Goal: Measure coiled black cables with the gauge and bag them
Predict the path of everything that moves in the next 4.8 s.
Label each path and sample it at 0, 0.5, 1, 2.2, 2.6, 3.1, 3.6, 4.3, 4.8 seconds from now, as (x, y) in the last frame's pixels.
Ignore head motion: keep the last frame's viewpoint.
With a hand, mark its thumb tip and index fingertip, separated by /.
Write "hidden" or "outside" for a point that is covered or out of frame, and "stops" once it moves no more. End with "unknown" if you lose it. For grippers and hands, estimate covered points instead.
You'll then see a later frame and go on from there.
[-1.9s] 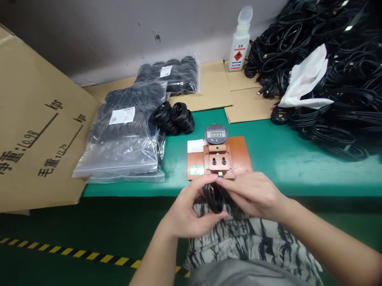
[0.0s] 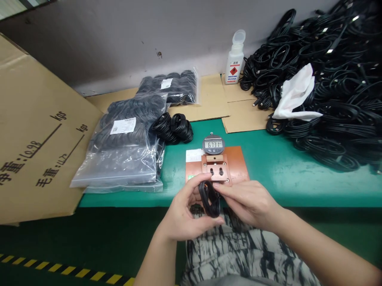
coiled black cable: (209, 199) (209, 200) (209, 199) (230, 243) (240, 245) (235, 237) (239, 241) (250, 258) (240, 235)
left hand: (221, 225)/(208, 177) (222, 225)/(209, 177) (221, 225)/(209, 178) (243, 269)/(221, 211) (252, 269)/(232, 211) (240, 248)/(225, 204) (246, 253)/(229, 209) outside/(239, 220) (248, 256)/(226, 206)
right hand: (227, 196)/(214, 186) (227, 195)/(212, 186) (226, 194)/(212, 186) (237, 229)/(235, 230) (247, 237)/(239, 239) (241, 242)/(237, 227) (246, 243)/(236, 236) (266, 257)/(260, 265) (249, 241)/(242, 240)

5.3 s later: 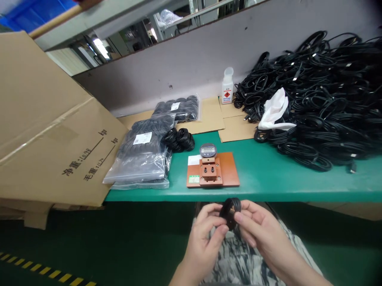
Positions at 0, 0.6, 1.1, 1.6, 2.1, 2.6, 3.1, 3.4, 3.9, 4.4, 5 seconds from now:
coiled black cable: (231, 213) (230, 216) (224, 223) (225, 214) (220, 198) (218, 195) stops
left hand: (224, 224)/(228, 228) (227, 223)/(231, 218) (220, 228)/(224, 229) (219, 214)/(216, 226) (212, 186)/(208, 203) (213, 182)/(207, 201) (212, 181)/(206, 200) (212, 181)/(206, 200) stops
right hand: (234, 208)/(233, 212) (233, 221)/(236, 219) (230, 228)/(230, 191) (221, 230)/(223, 204) (214, 216)/(218, 182) (211, 210)/(220, 180) (211, 208)/(220, 179) (211, 208)/(219, 179) (211, 208)/(220, 180) stops

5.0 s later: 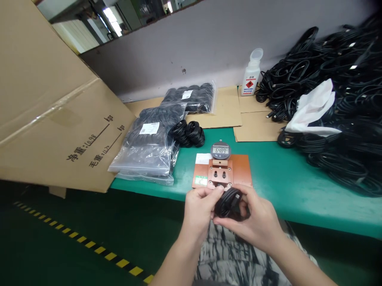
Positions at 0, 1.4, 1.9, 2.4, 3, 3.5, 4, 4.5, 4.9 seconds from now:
coiled black cable: (229, 203) (229, 203) (229, 204) (229, 204) (229, 203) (230, 224) (228, 234) (226, 234) (227, 239)
left hand: (222, 186)/(215, 206) (223, 185)/(215, 207) (222, 185)/(215, 206) (222, 185)/(213, 207) (222, 184)/(212, 207) (222, 209)/(224, 218) (225, 235)/(230, 233) (221, 225)/(224, 234) (228, 232)/(219, 243)
right hand: (219, 220)/(234, 189) (218, 219)/(233, 189) (217, 217)/(233, 189) (217, 217)/(233, 189) (218, 217)/(232, 190) (225, 236)/(230, 205) (234, 249)/(229, 211) (235, 249)/(224, 212) (224, 259)/(223, 211)

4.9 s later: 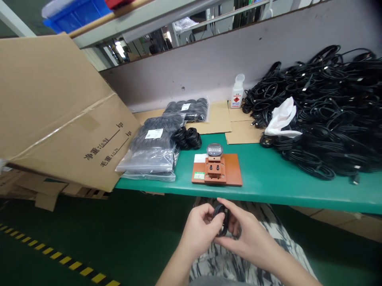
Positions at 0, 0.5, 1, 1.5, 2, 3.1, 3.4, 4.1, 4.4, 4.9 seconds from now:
coiled black cable: (221, 220) (221, 220) (221, 223) (223, 222) (220, 214) (211, 248) (191, 243) (155, 235) (147, 243) (194, 229)
left hand: (222, 213)/(215, 223) (222, 212)/(217, 215) (225, 218)/(217, 220) (226, 216)/(225, 219) (217, 209)/(218, 201) (199, 228)/(216, 217) (178, 227)/(197, 213) (145, 233)/(162, 227) (135, 236)/(156, 239) (175, 216)/(193, 219)
right hand: (219, 237)/(218, 200) (223, 234)/(218, 201) (223, 238)/(216, 203) (223, 237)/(219, 204) (225, 222)/(219, 210) (218, 264)/(215, 225) (197, 265)/(192, 226) (161, 233)/(153, 227) (155, 242)/(147, 236) (203, 232)/(198, 218)

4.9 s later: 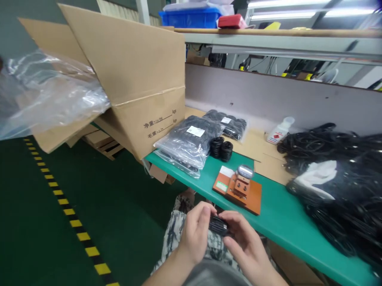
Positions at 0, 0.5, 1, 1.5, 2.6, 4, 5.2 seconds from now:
coiled black cable: (218, 225) (222, 217) (226, 210) (224, 203) (206, 199) (204, 233) (206, 235)
stack of coiled black cables: (226, 151) (226, 151) (226, 151) (226, 151) (230, 146) (218, 238) (224, 239)
left hand: (208, 206)/(217, 217) (220, 223)/(222, 237) (212, 200)/(219, 205) (209, 184)/(218, 202) (205, 198)/(211, 192) (213, 235)/(216, 224) (217, 236)/(222, 229)
right hand: (225, 232)/(222, 218) (229, 220)/(227, 237) (244, 206)/(223, 200) (234, 205)/(225, 202) (225, 151)/(227, 138) (216, 260)/(218, 215) (220, 256)/(217, 217)

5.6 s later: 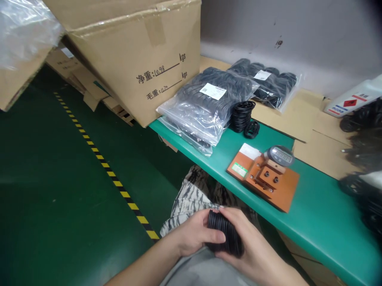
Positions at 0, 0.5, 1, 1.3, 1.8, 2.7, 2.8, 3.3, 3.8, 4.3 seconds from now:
coiled black cable: (213, 227) (207, 226) (210, 223) (207, 224) (207, 219) hidden hidden hidden hidden hidden
stack of coiled black cables: (229, 235) (225, 234) (228, 232) (224, 235) (220, 231) (207, 217) (205, 214) (202, 211) (200, 210) (175, 190)
left hand: (225, 239)/(226, 217) (225, 238)/(228, 221) (226, 235)/(227, 217) (226, 245)/(230, 221) (227, 246)/(228, 219) (216, 241)/(201, 190) (213, 233)/(202, 190) (208, 223)/(205, 191) (208, 225)/(201, 186) (183, 194)/(179, 179)
right hand: (221, 250)/(219, 212) (217, 253)/(219, 209) (220, 244)/(220, 210) (216, 252)/(215, 213) (214, 262)/(215, 211) (201, 201)/(200, 196) (200, 197)/(199, 194) (197, 195)/(198, 194) (197, 190)/(196, 191) (187, 180)/(187, 174)

